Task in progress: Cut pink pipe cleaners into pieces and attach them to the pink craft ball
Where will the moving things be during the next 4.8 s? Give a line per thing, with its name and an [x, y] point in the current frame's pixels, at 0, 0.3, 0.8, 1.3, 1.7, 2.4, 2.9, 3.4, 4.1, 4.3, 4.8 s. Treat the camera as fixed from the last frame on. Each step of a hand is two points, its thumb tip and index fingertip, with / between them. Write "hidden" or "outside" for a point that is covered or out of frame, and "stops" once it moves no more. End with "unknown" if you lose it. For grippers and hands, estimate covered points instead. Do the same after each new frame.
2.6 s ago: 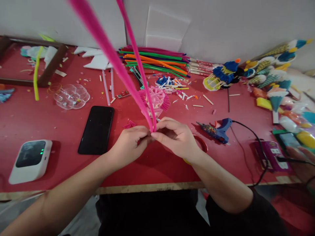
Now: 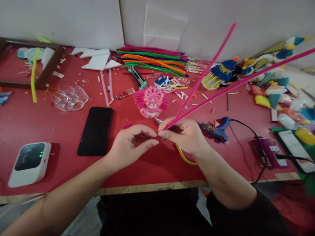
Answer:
pair of long pink pipe cleaners: [198, 95] [182, 109] [201, 95] [197, 94] [164, 98] [134, 76] [127, 88] [147, 96] [156, 106] [152, 120] [162, 110]
yellow-handled scissors: [181, 152] [181, 152] [181, 152] [181, 152] [181, 152] [180, 139] [188, 160] [180, 163] stops
left hand: [158, 141]/[155, 139] [164, 147]/[153, 146] [160, 146]/[154, 141] [160, 154]/[149, 146] [161, 154]/[149, 145] [148, 131]/[131, 130] [137, 144]/[124, 143] [139, 150]/[127, 149] [140, 153]/[129, 151] [142, 153]/[130, 151] [137, 150]/[134, 148]
right hand: [156, 138]/[160, 133] [157, 143]/[160, 139] [158, 141]/[160, 139] [154, 151]/[155, 151] [153, 146]/[154, 143] [196, 151]/[191, 146] [183, 169]/[190, 162] [176, 174]/[186, 168] [176, 175]/[185, 169] [174, 170]/[182, 172] [174, 172]/[186, 167]

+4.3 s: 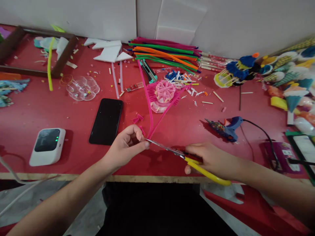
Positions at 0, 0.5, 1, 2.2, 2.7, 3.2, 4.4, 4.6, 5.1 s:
pair of long pink pipe cleaners: [162, 113] [173, 103] [173, 103] [152, 80] [206, 92] [196, 94] [162, 88] [131, 84] [140, 92]
left hand: [151, 144]/[139, 141] [146, 141]/[143, 139] [134, 119]/[139, 116] [160, 129]/[159, 126] [167, 123]/[165, 130] [175, 139]/[170, 143] [170, 131]/[167, 133] [165, 125]/[161, 125] [168, 130]/[162, 129]

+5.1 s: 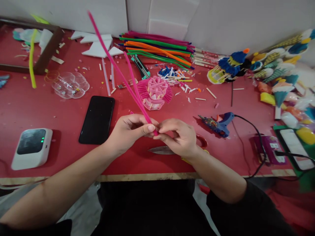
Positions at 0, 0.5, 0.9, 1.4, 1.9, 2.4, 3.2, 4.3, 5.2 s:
pair of long pink pipe cleaners: [130, 88] [123, 88] [130, 87] [125, 78] [109, 64] [111, 58] [99, 57] [136, 65] [149, 70]
left hand: [159, 128]/[154, 127] [158, 126]/[153, 127] [155, 125]/[142, 127] [150, 121]/[153, 117] [131, 98]/[130, 94] [135, 104]/[137, 99] [131, 102]/[133, 97] [151, 126]/[159, 116] [149, 126]/[159, 119]
right hand: [155, 136]/[158, 136] [156, 133]/[157, 139] [156, 128]/[160, 134] [152, 130]/[153, 134] [134, 133]/[136, 125] [151, 122]/[145, 121] [129, 131]/[129, 132] [162, 120]/[159, 117] [155, 126]/[165, 119]

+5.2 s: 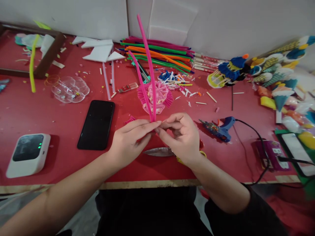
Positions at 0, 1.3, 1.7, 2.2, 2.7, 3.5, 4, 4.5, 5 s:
pair of long pink pipe cleaners: [150, 75] [151, 75] [151, 77] [139, 79] [152, 78] [135, 73] [127, 68] [156, 80] [169, 105]
yellow-handled scissors: [172, 152] [172, 152] [172, 152] [172, 152] [172, 152] [172, 152] [172, 152] [188, 155] [209, 157]
short pink pipe cleaner piece: hidden [152, 133] hidden hidden hidden hidden hidden [152, 126] [158, 136]
left hand: [150, 132]/[160, 125] [158, 127]/[154, 130] [158, 129]/[154, 133] [158, 129]/[156, 129] [157, 131]/[155, 130] [156, 129]/[151, 128] [147, 123]/[143, 120] [156, 133]/[159, 121] [162, 144]/[166, 133]
right hand: [157, 131]/[166, 125] [153, 138]/[152, 136] [159, 136]/[149, 137] [157, 137]/[150, 138] [154, 135]/[150, 127] [164, 132]/[161, 122] [187, 153]/[184, 143] [190, 160]/[197, 158] [202, 169]/[216, 162]

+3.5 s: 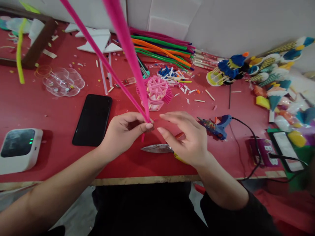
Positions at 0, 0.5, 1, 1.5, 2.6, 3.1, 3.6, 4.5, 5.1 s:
pair of long pink pipe cleaners: [134, 66] [126, 59] [156, 74] [168, 101] [173, 102] [172, 103] [153, 92] [144, 77] [143, 71]
yellow-handled scissors: [171, 149] [171, 149] [186, 152] [207, 154] [200, 151] [198, 153] [198, 150] [164, 149] [164, 149]
short pink pipe cleaner piece: hidden hidden [151, 123] [157, 133] [158, 137] [158, 138] [154, 132] [153, 124] hidden
left hand: [155, 126]/[149, 125] [146, 119]/[142, 115] [155, 130]/[158, 117] [161, 141]/[165, 130] [162, 146]/[167, 134] [163, 146]/[166, 134] [159, 139]/[163, 127] [153, 129]/[155, 114] [146, 132]/[153, 116]
right hand: [163, 129]/[161, 118] [184, 150]/[182, 140] [188, 156]/[194, 154] [199, 165]/[213, 158] [193, 164]/[207, 158] [187, 166]/[205, 158] [184, 158]/[202, 155] [153, 132]/[151, 123] [155, 136]/[146, 132]

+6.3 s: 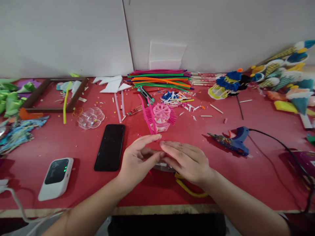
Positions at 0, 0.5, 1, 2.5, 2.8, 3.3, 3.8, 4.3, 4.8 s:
pair of long pink pipe cleaners: [149, 117] [142, 110] [152, 119] [130, 100] [142, 105] [159, 105] [190, 126] [183, 120] [185, 129]
short pink pipe cleaner piece: hidden [173, 147] [168, 148] [170, 141] [173, 145] [168, 144] [162, 142] stops
left hand: [163, 154]/[161, 138] [154, 146]/[157, 144] [164, 149]/[157, 143] [152, 139]/[154, 140] [156, 141]/[160, 144] [163, 150]/[164, 158] [175, 169]/[175, 168] [179, 179]/[177, 176] [179, 189]/[174, 178]
right hand: [166, 155]/[159, 147] [171, 150]/[166, 138] [168, 152]/[163, 142] [170, 143]/[166, 137] [174, 150]/[167, 142] [167, 146]/[165, 146] [169, 153]/[171, 154] [167, 163]/[169, 163] [169, 167]/[170, 169]

